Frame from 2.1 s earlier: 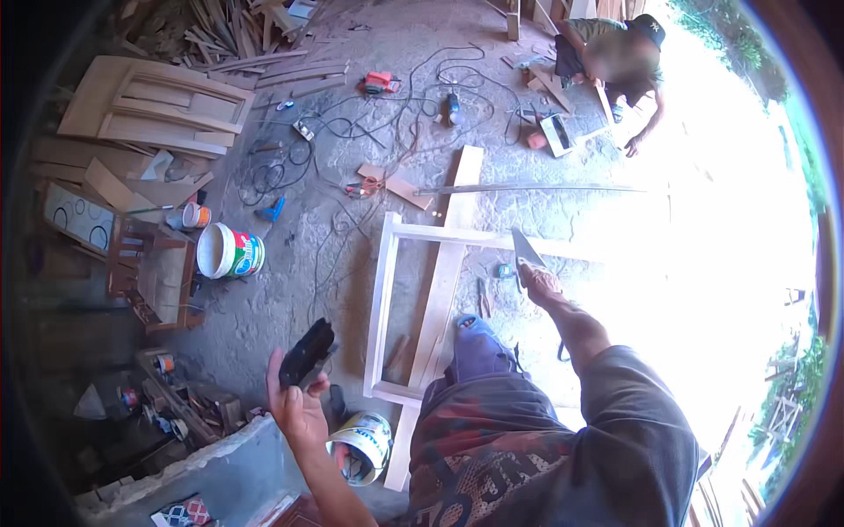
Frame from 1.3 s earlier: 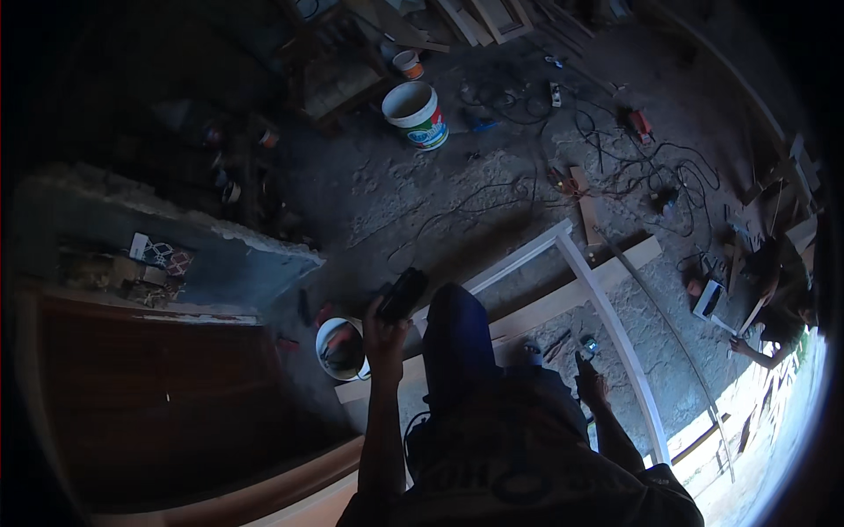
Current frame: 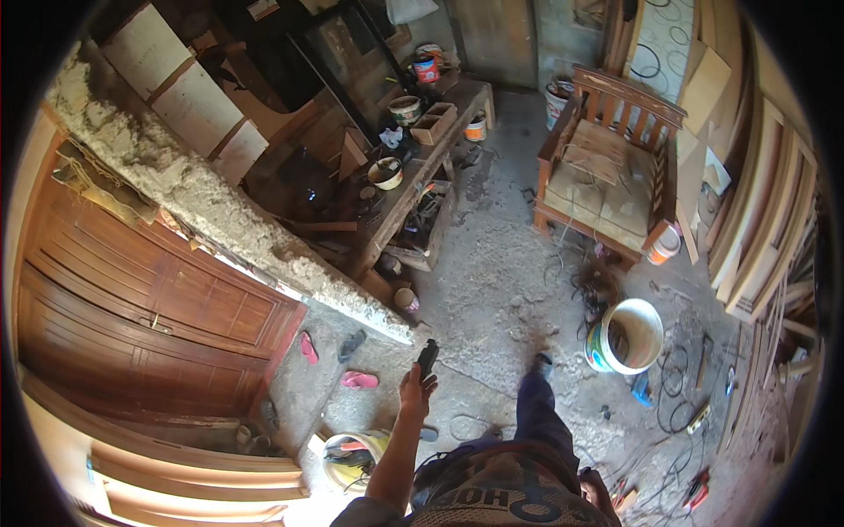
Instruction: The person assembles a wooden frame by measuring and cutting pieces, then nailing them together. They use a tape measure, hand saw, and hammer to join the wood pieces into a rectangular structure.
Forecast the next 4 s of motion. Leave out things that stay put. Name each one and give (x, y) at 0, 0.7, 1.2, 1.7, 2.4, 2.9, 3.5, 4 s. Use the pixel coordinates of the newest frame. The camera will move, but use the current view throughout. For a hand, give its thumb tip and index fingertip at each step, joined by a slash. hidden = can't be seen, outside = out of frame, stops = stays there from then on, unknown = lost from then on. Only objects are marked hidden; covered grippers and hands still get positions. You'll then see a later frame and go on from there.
black phone: (427, 360) (406, 270) hidden hidden hidden hidden hidden hidden
hand saw: hidden hidden hidden (530, 371) (480, 481) outside outside outside
left hand: (413, 363)/(422, 365) (397, 267)/(405, 275) (382, 199)/(380, 200) (457, 223)/(457, 227) (569, 325)/(569, 323) (588, 429)/(586, 423) (585, 517)/(584, 511) (574, 518)/(578, 511)
right hand: (576, 473)/(575, 481) (603, 373)/(605, 379) (589, 358)/(586, 367) (513, 367)/(521, 372) (464, 468)/(463, 482) outside outside outside

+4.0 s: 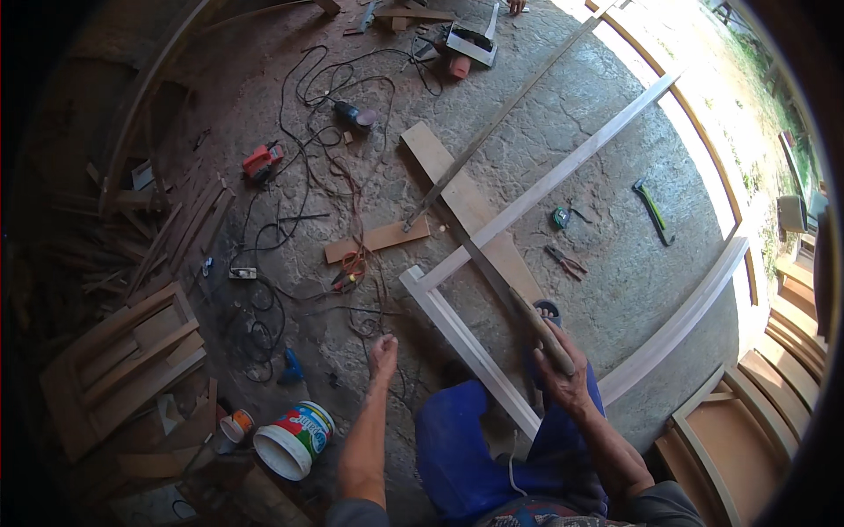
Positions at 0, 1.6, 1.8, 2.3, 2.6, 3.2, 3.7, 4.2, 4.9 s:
hand saw: (512, 296) (479, 249) (453, 276) (435, 330) (433, 333) (448, 342) (450, 344) (444, 338) (423, 320)
long thin wooden strip: (508, 112) (482, 186) stops
left hand: (396, 339)/(390, 335) (393, 311)/(382, 301) (400, 306)/(391, 299) (400, 285)/(399, 293) (401, 288)/(400, 285) (402, 287)/(400, 279) (404, 285)/(401, 279) (404, 281)/(405, 283) (404, 287)/(404, 286)
right hand: (537, 355)/(548, 321) (519, 293)/(522, 264) (492, 310)/(489, 285) (459, 358)/(458, 334) (458, 363)/(456, 342) (470, 371)/(469, 349) (471, 374)/(469, 352) (464, 363)/(461, 341) (446, 347)/(443, 325)

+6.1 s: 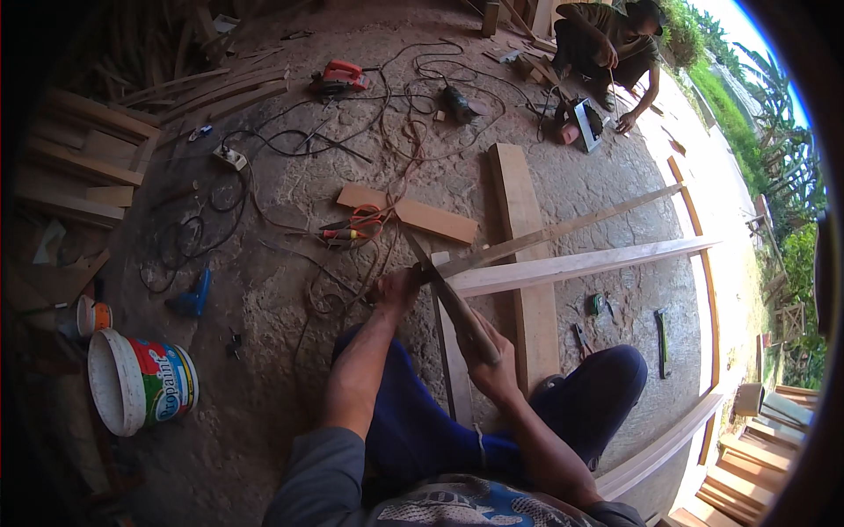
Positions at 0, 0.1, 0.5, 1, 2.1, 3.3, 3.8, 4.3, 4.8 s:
hand saw: (451, 298) (446, 281) (453, 289) (446, 287) (496, 377) (477, 323) stops
long thin wooden strip: (554, 231) (560, 236) (559, 236) (555, 233) (555, 233) (529, 243) stops
loose grey cable: (330, 277) (330, 277) (330, 277) (330, 277) (330, 277) (330, 277) (330, 277) (314, 364) (71, 350)
left hand: (427, 273)/(418, 284) (430, 271)/(419, 284) (423, 276)/(421, 277) (419, 276)/(415, 282) (421, 271)/(414, 285) (371, 320)/(369, 318) (359, 390)/(346, 372) (334, 404)/(328, 396) unknown
right hand: (469, 353)/(478, 323) (460, 330)/(468, 300) (468, 344)/(476, 315) (466, 341)/(474, 313) (508, 431)/(521, 395) (508, 376)/(513, 351) (512, 373)/(514, 348) (503, 374)/(510, 347) (505, 373)/(509, 345)

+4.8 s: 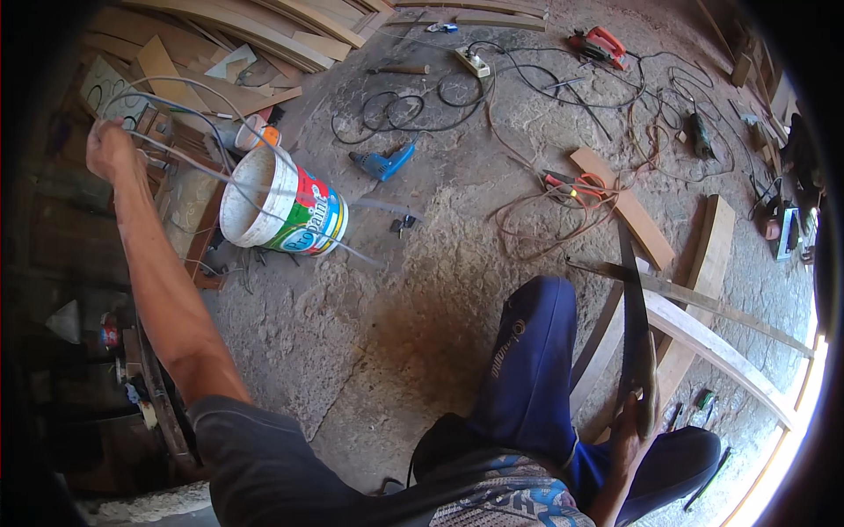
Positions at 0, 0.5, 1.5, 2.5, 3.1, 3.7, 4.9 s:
hand saw: (637, 336) (664, 349) (679, 331) (696, 371) (782, 421) (694, 487) (686, 452)
long thin wooden strip: (699, 300) (699, 300) (717, 308) (716, 306) (729, 311) (746, 328) (722, 312)
loose grey cable: (218, 152) (410, 184) stops
left hand: (115, 123)/(126, 112) (518, 215)/(513, 176) (594, 268)/(597, 267) (590, 267)/(594, 264) (613, 269)/(606, 264) (601, 262)/(591, 259) (606, 282)/(594, 277)
right hand: (631, 399)/(648, 377) (623, 396)/(644, 374) (616, 373)/(638, 350) (609, 413)/(640, 388) (680, 483)/(712, 486) (616, 477)/(629, 463) (685, 394)/(699, 391)

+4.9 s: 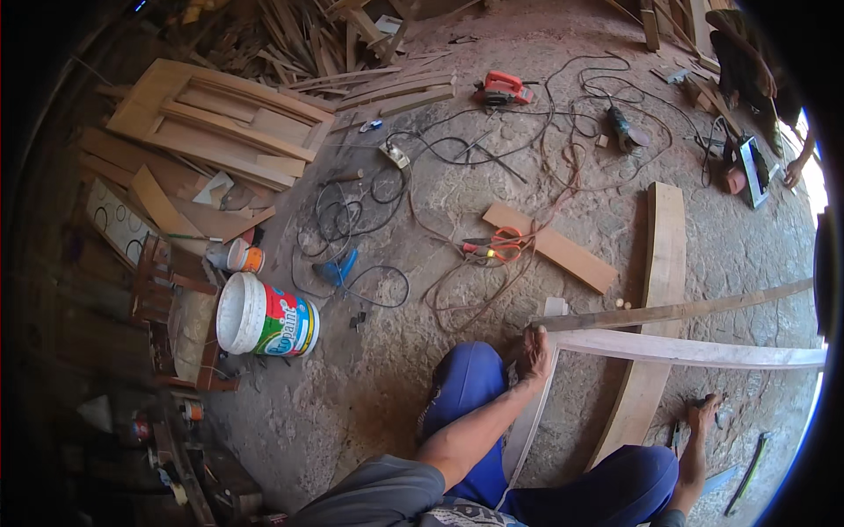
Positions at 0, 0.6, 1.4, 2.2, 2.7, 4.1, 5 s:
long thin wooden strip: (686, 310) (695, 308) (694, 306) (694, 306) (694, 306) (694, 306) (712, 311)
green tape measure: (709, 402) (732, 408) (512, 368) (564, 353) (562, 375) (603, 483) outside
left hand: (540, 328)/(534, 325) (550, 321)/(549, 319) (452, 367)/(416, 348) (445, 374)/(406, 350) (443, 378)/(416, 345) (437, 354)/(425, 326) (510, 340)/(523, 325)
right hand: (692, 402)/(710, 393) (728, 419)/(737, 406) (552, 373)/(563, 341) (557, 354)/(582, 347) (543, 375)/(564, 372) (597, 468)/(625, 460) (570, 523)/(613, 510)

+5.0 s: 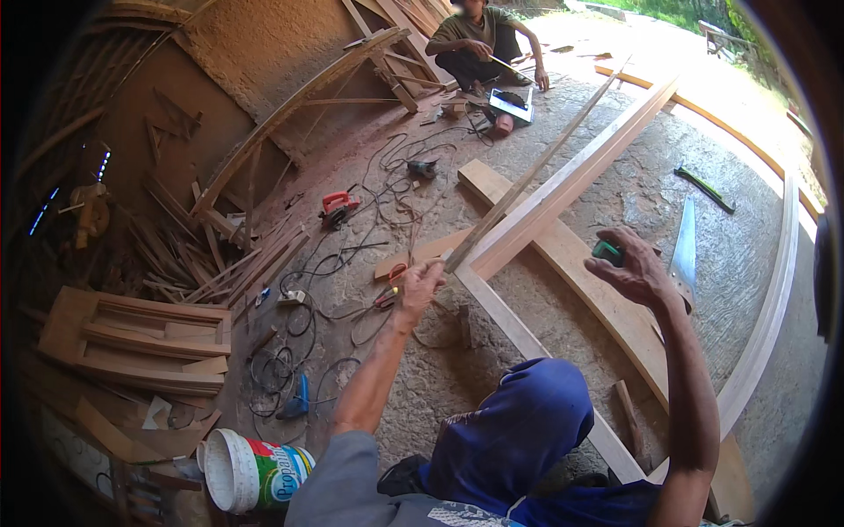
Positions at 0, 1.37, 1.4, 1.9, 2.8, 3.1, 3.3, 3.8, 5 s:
long thin wooden strip: (534, 169) (533, 166) (528, 166) (523, 161) hidden hidden hidden hidden (535, 199)
green tape measure: (608, 254) (625, 369) (621, 368) (601, 365) (666, 514) (665, 513) (666, 512) (669, 513) (634, 296)
left hand: (427, 270)/(430, 264) (453, 263)/(445, 257) (448, 262)/(441, 257) (439, 261)/(433, 256) unknown
right hand: (587, 265)/(599, 238) (611, 375)/(615, 367) (608, 375)/(612, 367) (586, 374)/(595, 366) (657, 519)/(667, 504) (657, 519)/(667, 504) (658, 518)/(667, 503) (661, 519)/(668, 504) (635, 306)/(632, 296)

